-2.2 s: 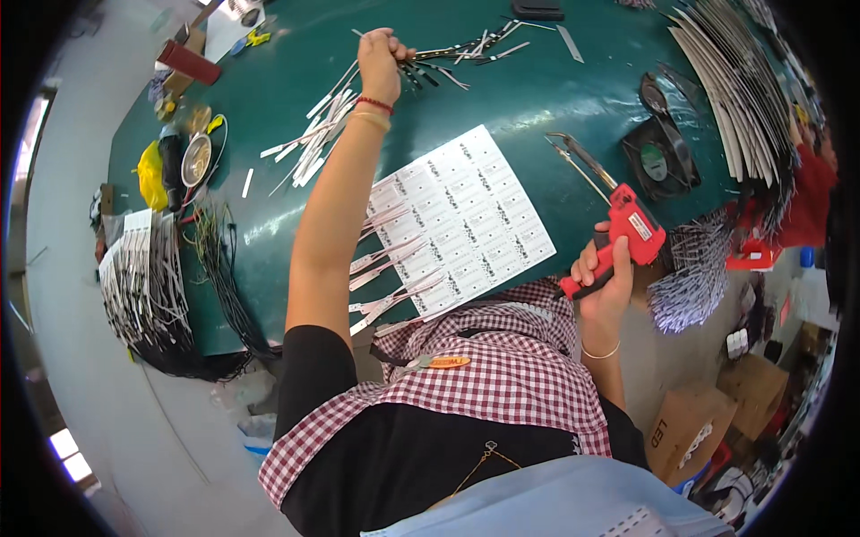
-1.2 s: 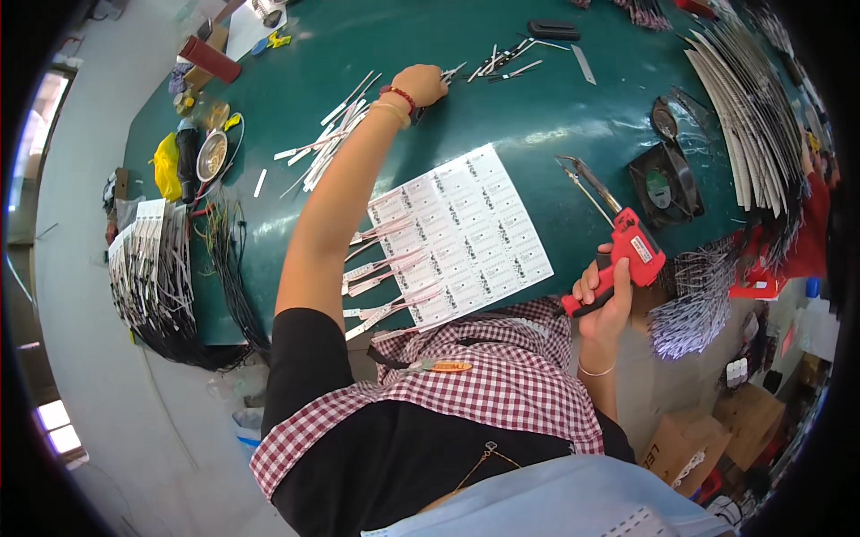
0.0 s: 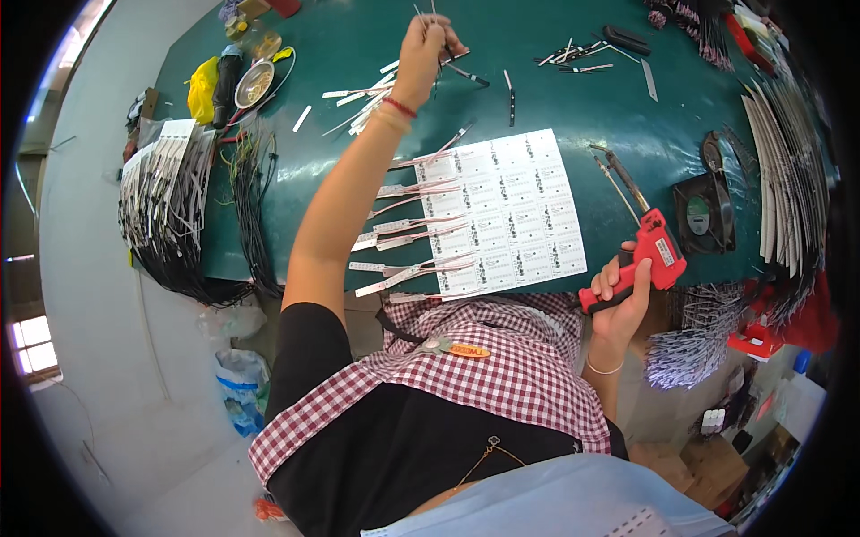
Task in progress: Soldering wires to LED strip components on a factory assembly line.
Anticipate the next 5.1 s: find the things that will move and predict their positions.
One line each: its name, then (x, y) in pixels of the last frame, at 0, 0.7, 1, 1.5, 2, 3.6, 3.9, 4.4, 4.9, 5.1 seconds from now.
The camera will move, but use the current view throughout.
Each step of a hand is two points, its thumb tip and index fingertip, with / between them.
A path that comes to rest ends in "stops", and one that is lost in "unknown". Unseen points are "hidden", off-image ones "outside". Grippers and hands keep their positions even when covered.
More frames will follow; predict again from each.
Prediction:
red soldering gun: (652, 239) (643, 233) (635, 220) (619, 222) (520, 213) (513, 210) (511, 208) (525, 203) (574, 208) (582, 210)
bunch of black wired LED strips: (447, 56) (419, 84) (417, 86) (388, 116) (408, 172) (419, 179) (419, 180) (420, 173) (378, 159) (399, 162)
left hand: (442, 26)/(449, 22) (420, 56)/(422, 55) (427, 77)/(435, 78) (418, 107)/(421, 111) (414, 177)/(408, 178) (415, 176)/(407, 180) (415, 175)/(407, 179) (416, 176)/(409, 178) (381, 149)/(380, 156) (370, 127)/(372, 134)
right hand: (651, 259)/(627, 243) (645, 253)/(619, 238) (639, 240)/(610, 226) (621, 249)/(594, 232) (513, 245)/(511, 233) (502, 241)/(502, 244) (504, 238)/(502, 233) (512, 233)/(511, 226) (567, 236)/(557, 225) (577, 238)/(565, 226)

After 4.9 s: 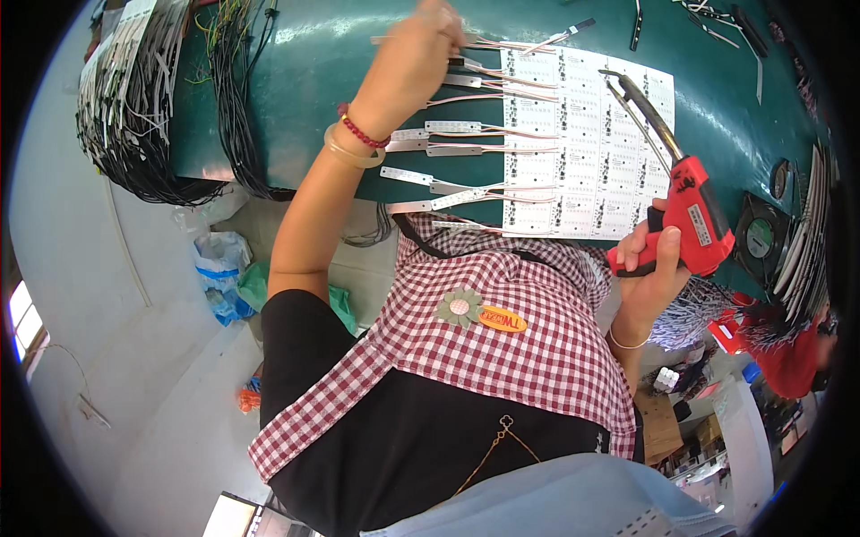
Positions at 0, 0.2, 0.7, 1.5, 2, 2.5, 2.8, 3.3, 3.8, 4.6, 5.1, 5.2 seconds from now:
red soldering gun: (688, 196) (693, 200) (659, 176) (654, 170) (650, 169) (650, 172) (660, 179) (673, 203) (620, 207) (617, 209) stops
bunch of black wired LED strips: (450, 34) (479, 44) (537, 70) (536, 68) (538, 68) (539, 69) (544, 65) (512, 85) (478, 107) (492, 121) stops
left hand: (460, 22)/(452, 30) outside (538, 71)/(518, 65) (538, 66)/(515, 70) (538, 67)/(516, 76) (539, 66)/(518, 74) (541, 67)/(519, 70) (511, 31)/(497, 11) (488, 115)/(476, 124) (485, 110)/(469, 116) stops
right hand: (676, 226)/(659, 198) (681, 231)/(664, 202) (644, 205)/(632, 186) (638, 199)/(627, 182) (633, 198)/(620, 215) (630, 202)/(620, 194) (646, 205)/(632, 188) (659, 231)/(644, 206) (606, 239)/(595, 217) (600, 243)/(593, 219) (590, 242)/(585, 232) (596, 245)/(588, 232)

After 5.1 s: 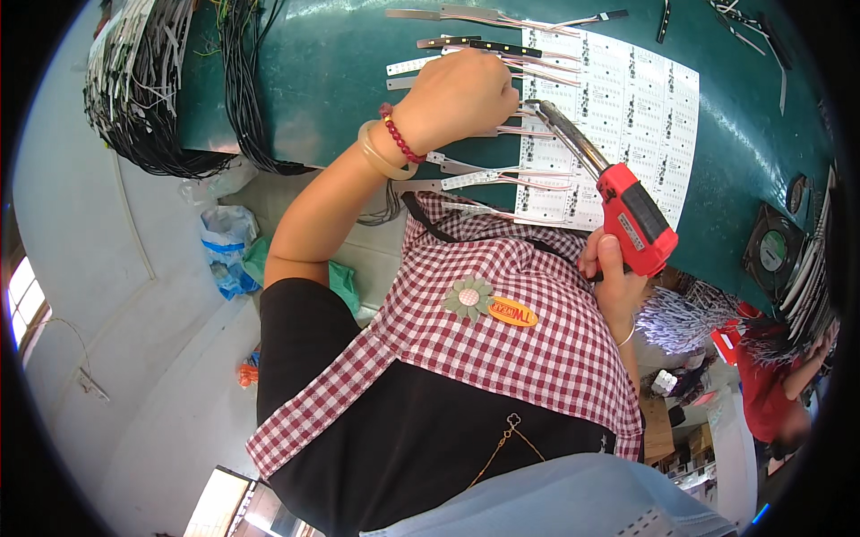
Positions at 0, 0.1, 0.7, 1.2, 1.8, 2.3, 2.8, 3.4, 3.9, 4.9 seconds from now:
red soldering gun: (625, 204) (631, 206) (639, 213) (656, 227) (628, 247) (642, 252) (635, 250) (624, 245) stops
bunch of black wired LED strips: (511, 102) (512, 102) (514, 102) (527, 107) (504, 149) (507, 139) (508, 146) stops
left hand: (503, 91)/(485, 100) (504, 92)/(485, 100) (504, 93)/(483, 97) (522, 99)/(512, 94) (497, 147)/(488, 148) (504, 142)/(496, 136) (503, 146)/(490, 144) (505, 143)/(491, 146) stops
right hand: (604, 236)/(599, 224) (609, 238)/(602, 224) (618, 243)/(611, 218) (638, 254)/(628, 224) (607, 277)/(603, 251) (621, 281)/(615, 252) (615, 279)/(608, 252) (601, 273)/(600, 255) (601, 272)/(603, 252) (598, 278)/(600, 260)

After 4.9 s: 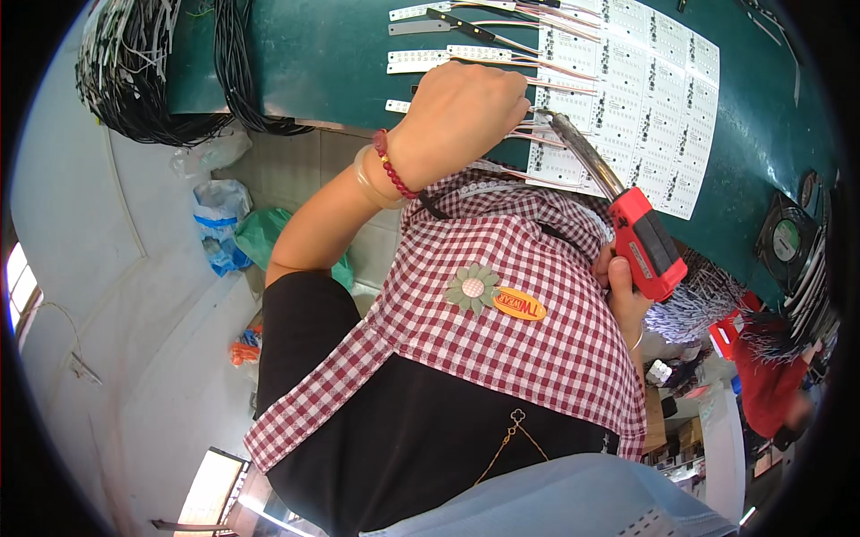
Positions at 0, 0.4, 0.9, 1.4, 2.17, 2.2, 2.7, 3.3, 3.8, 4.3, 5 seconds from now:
red soldering gun: (638, 228) (654, 239) (645, 255) (637, 254) (635, 251) (637, 252) (694, 254) (717, 260) (728, 262) (732, 265) (737, 272)
bunch of black wired LED strips: (525, 107) (528, 90) hidden hidden hidden hidden hidden hidden hidden hidden hidden
black LED strip with wires: hidden hidden (518, 162) (527, 156) (526, 155) (525, 155) (501, 151) (465, 145) stops
left hand: (517, 100)/(502, 101) (519, 94)/(506, 95) (512, 151)/(503, 150) (516, 142)/(506, 143) (517, 138)/(506, 138) (516, 138)/(506, 138) (528, 104)/(519, 100) outside outside outside unknown
right hand: (610, 258)/(611, 239) (628, 266)/(627, 231) (627, 287)/(615, 276) (605, 283)/(604, 267) (606, 282)/(605, 266) (608, 282)/(606, 266) (674, 282)/(665, 242) (701, 281)/(693, 242) (714, 282)/(705, 245) (716, 282)/(710, 246) unknown

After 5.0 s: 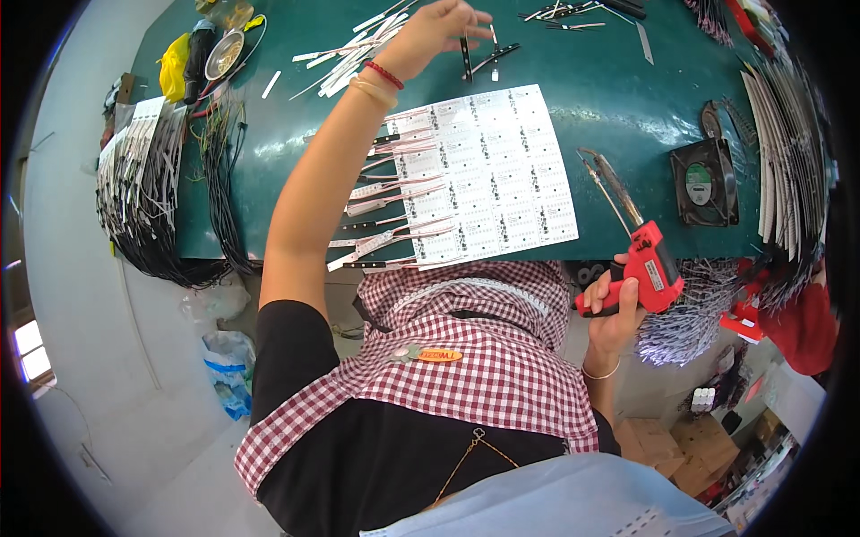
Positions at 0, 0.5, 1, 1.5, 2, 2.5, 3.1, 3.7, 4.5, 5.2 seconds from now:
red soldering gun: (645, 255) (652, 257) (655, 257) (650, 248) (642, 247) (578, 267) (563, 268) (559, 270) (557, 276) (566, 274)
black LED strip with wires: (494, 56) (502, 50) (488, 49) (505, 39) (392, 124) hidden hidden hidden hidden hidden
left hand: (470, 11)/(478, 21) (470, 61)/(485, 64) (485, 29)/(492, 26) (500, 46)/(482, 44) (410, 85)/(415, 114) (430, 207)/(428, 208) (428, 210)/(424, 213) (434, 211)/(428, 211) (436, 208)/(428, 210) (426, 211)/(420, 204)

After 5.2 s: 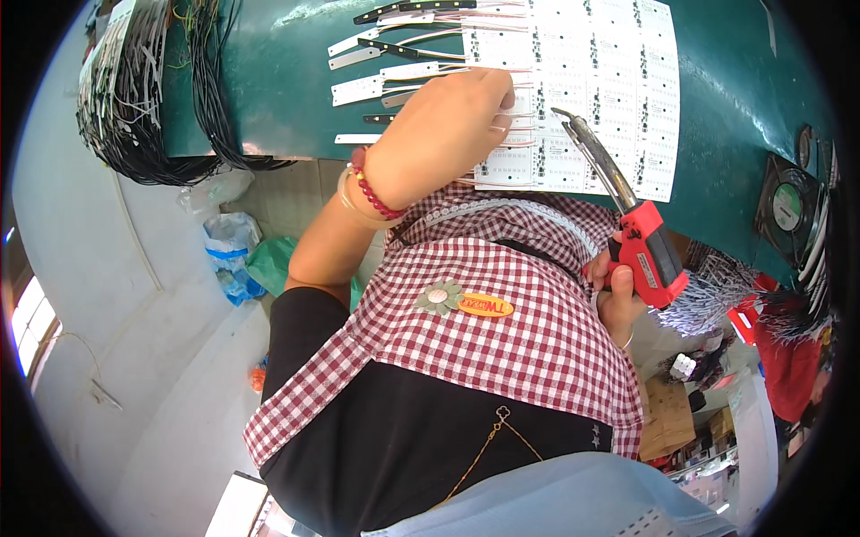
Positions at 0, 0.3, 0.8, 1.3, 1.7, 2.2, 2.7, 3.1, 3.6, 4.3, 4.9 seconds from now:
red soldering gun: (646, 239) (637, 238) (631, 236) (636, 235) (635, 236) (637, 239) (634, 231) (640, 235) (653, 239) (666, 239) (656, 185)
left hand: (504, 114)/(497, 103) (497, 109)/(489, 104) (508, 107)/(492, 106) (505, 101)/(481, 110) (507, 103)/(485, 109) (505, 101)/(488, 106) (508, 99)/(486, 104) (507, 97)/(485, 104) (439, 58)/(427, 53) (300, 32)/(316, 25) (508, 49)/(494, 43)
right hand: (622, 269)/(615, 232) (614, 267)/(599, 262) (607, 262)/(593, 268) (611, 266)/(605, 240) (607, 263)/(598, 255) (608, 268)/(603, 239) (606, 261)/(603, 233) (615, 264)/(603, 252) (630, 265)/(624, 231) (642, 266)/(637, 229) (632, 216)/(625, 186)

